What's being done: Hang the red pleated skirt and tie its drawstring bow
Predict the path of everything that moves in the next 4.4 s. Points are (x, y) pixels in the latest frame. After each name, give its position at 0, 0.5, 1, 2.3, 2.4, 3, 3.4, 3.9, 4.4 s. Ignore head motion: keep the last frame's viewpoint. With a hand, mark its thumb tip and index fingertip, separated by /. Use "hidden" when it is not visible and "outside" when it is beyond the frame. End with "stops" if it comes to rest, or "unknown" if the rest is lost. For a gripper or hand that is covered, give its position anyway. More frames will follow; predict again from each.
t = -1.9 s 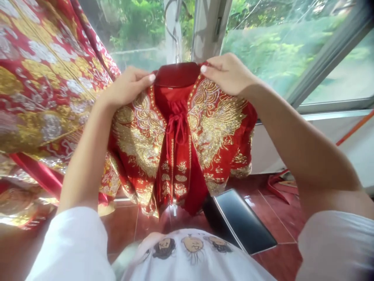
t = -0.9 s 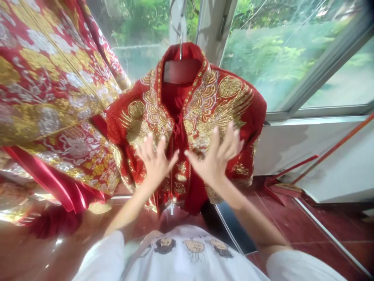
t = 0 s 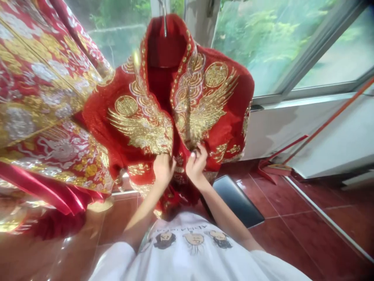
red jacket with gold embroidery: (184, 121) (182, 127) (183, 123) (180, 128) (180, 127) (180, 124) (180, 124) (175, 127) (175, 124)
left hand: (171, 160)/(170, 162) (150, 182)/(144, 179) (150, 191)/(148, 189) (185, 180)/(183, 179) (181, 178)/(179, 178) (149, 183)/(156, 186) (167, 194)/(164, 194) (179, 189)/(177, 191) (178, 186)/(176, 187)
right hand: (188, 156)/(193, 143) (196, 167)/(206, 161) (201, 163)/(209, 158) (180, 179)/(179, 171) (181, 175)/(181, 166) (194, 184)/(201, 180) (190, 192)/(192, 188) (186, 191)/(188, 185) (183, 189)/(184, 184)

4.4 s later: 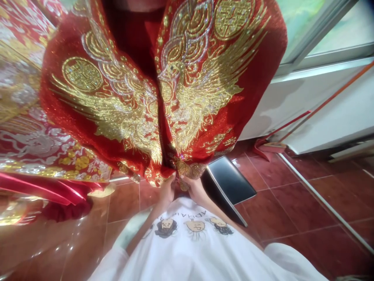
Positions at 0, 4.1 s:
right hand: (181, 176)/(182, 170) (171, 156)/(170, 159)

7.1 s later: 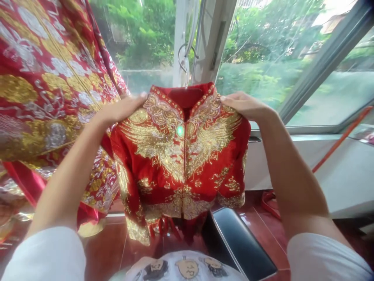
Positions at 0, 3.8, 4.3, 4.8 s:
red jacket with gold embroidery: (182, 156) hidden (236, 261) (213, 246)

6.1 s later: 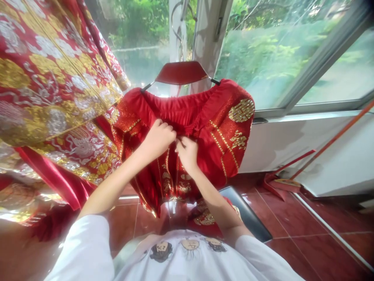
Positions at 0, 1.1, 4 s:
red pleated skirt: (178, 144) (178, 140) (192, 176)
left hand: (170, 135)/(169, 139) (176, 138)/(172, 144) (147, 162)/(150, 161)
right hand: (176, 139)/(173, 142) (182, 150)/(178, 145) (235, 134)/(236, 139)

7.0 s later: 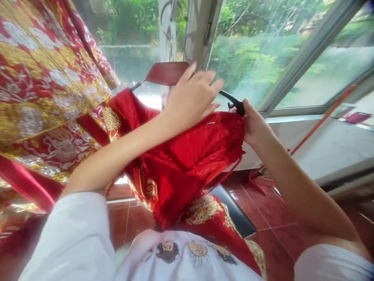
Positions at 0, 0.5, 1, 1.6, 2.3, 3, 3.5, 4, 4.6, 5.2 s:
red pleated skirt: (178, 160) (188, 147) (172, 152) (169, 148) (171, 149) (172, 148) (174, 143) (176, 141) (175, 143) (176, 138)
red hanger with metal hook: (168, 74) (171, 73) (171, 73) (172, 74) (170, 76) (170, 75) (172, 74) (172, 74) (172, 74) (160, 73)
left hand: (216, 108)/(216, 97) (231, 80)/(216, 90) (208, 79)/(215, 84) (127, 96)/(129, 102) unknown
right hand: (240, 94)/(234, 112) (249, 96)/(248, 90) (207, 114)/(208, 103) (203, 92)/(200, 91) (187, 80)/(183, 87) (196, 84)/(189, 77) (215, 80)/(210, 89) (218, 86)/(222, 96) (221, 85)/(221, 91) (238, 84)/(229, 89)

